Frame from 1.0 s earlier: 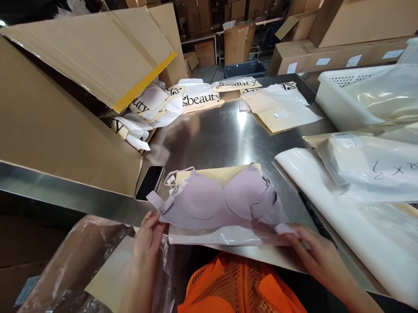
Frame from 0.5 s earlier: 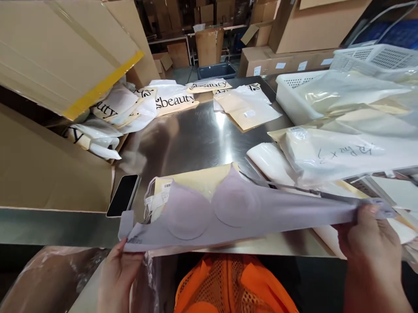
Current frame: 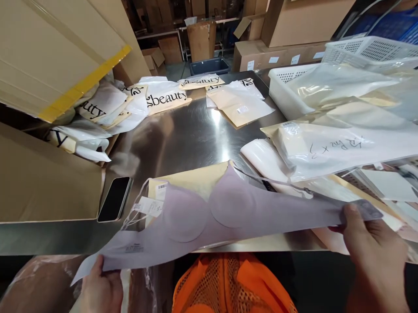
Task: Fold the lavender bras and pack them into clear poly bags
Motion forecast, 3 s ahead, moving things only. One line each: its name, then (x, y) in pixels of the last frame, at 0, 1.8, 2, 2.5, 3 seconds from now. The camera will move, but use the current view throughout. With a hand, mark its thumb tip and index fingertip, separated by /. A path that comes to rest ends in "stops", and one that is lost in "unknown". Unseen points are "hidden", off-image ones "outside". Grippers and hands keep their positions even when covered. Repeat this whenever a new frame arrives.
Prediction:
lavender bra: (209, 216) (221, 213) (223, 217) (224, 222) (222, 223)
left hand: (114, 256)/(110, 252) (236, 186)/(232, 186) (240, 190)/(237, 189) (241, 194)/(236, 197) (233, 185)/(226, 193)

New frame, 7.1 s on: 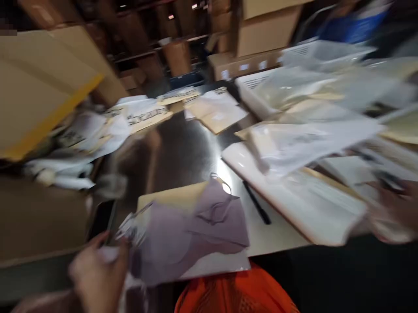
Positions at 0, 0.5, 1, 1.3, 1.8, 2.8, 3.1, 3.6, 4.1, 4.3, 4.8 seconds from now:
lavender bra: (189, 233) (185, 234) (180, 246) (178, 264) (182, 262) (186, 262) (186, 262) (186, 262) (185, 247) (179, 234) (189, 236)
black thread snips: hidden hidden (239, 237) (194, 265) (198, 248) (199, 246) (199, 246) (199, 247) (231, 223) (242, 218) (248, 242)
left hand: (149, 219)/(141, 214) (165, 216)/(160, 219) (158, 224)/(160, 221) (162, 231)/(168, 226) (166, 235)/(171, 231) (167, 237)/(173, 229) (168, 237)/(173, 229) (168, 237)/(173, 229) (154, 231)/(156, 225) (152, 218)/(147, 207) (202, 205)/(198, 210)

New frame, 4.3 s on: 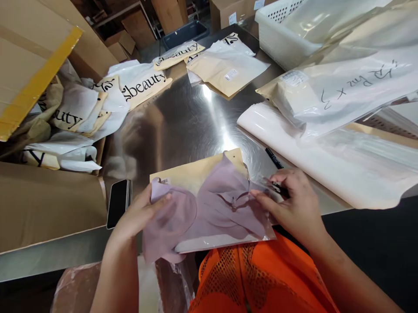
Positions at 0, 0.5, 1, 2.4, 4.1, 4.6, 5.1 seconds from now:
lavender bra: (202, 209) (212, 209) (218, 207) (224, 234) (216, 207) (206, 214) (208, 216)
black thread snips: (278, 188) (286, 214) (320, 181) (259, 215) (320, 167) (306, 159) (292, 152)
left hand: (170, 194)/(162, 184) (223, 178)/(218, 183) (218, 182)/(214, 174) (227, 195)/(226, 205) (216, 173)/(213, 172) (122, 235)/(120, 236) (156, 252)/(178, 263)
right hand: (254, 191)/(267, 184) (266, 211)/(272, 216) (300, 176)/(314, 171) (270, 221)/(263, 203) (316, 167)/(321, 153) unknown

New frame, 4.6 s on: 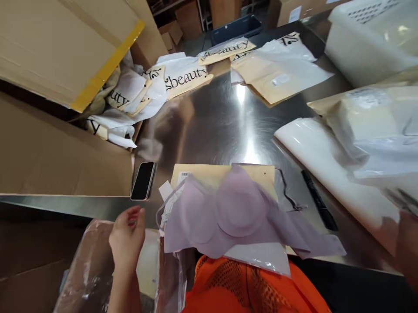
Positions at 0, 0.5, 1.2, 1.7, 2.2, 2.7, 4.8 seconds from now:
black thread snips: (357, 198) (341, 185) (284, 169) stops
left hand: (145, 210)/(141, 210) (166, 234)/(183, 251) (150, 246)/(155, 238) (222, 198)/(208, 195) (230, 184)/(219, 188) (222, 181)/(210, 193) unknown

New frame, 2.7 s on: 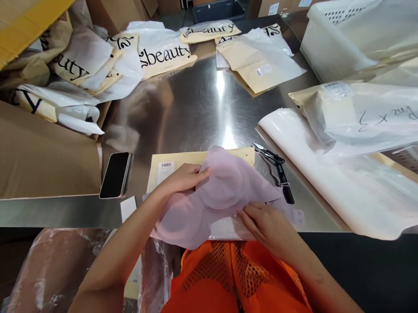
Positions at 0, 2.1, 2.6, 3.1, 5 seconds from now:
lavender bra: (206, 198) hidden hidden (210, 200) (398, 163)

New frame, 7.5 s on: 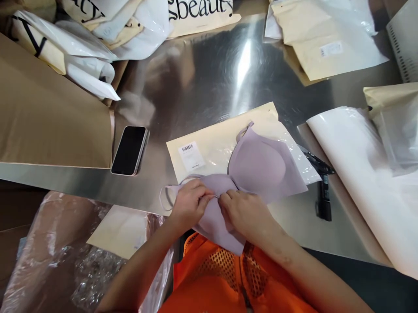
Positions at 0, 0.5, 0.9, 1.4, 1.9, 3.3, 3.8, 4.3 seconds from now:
lavender bra: (235, 184) (237, 189) (237, 188) (245, 190) (239, 195) (197, 183) (202, 207) (335, 254)
left hand: (210, 192)/(213, 194) (191, 185)/(197, 178) (195, 198)/(197, 188) (217, 194)/(219, 185) (264, 158)/(264, 164) (162, 183)/(181, 162) (141, 271)/(147, 183) unknown
right hand: (226, 203)/(227, 207) (256, 225)/(261, 238) (268, 214)/(273, 224) (298, 193)/(301, 200) (270, 174)/(269, 177) (216, 227)/(223, 213) (237, 237)/(230, 237) outside

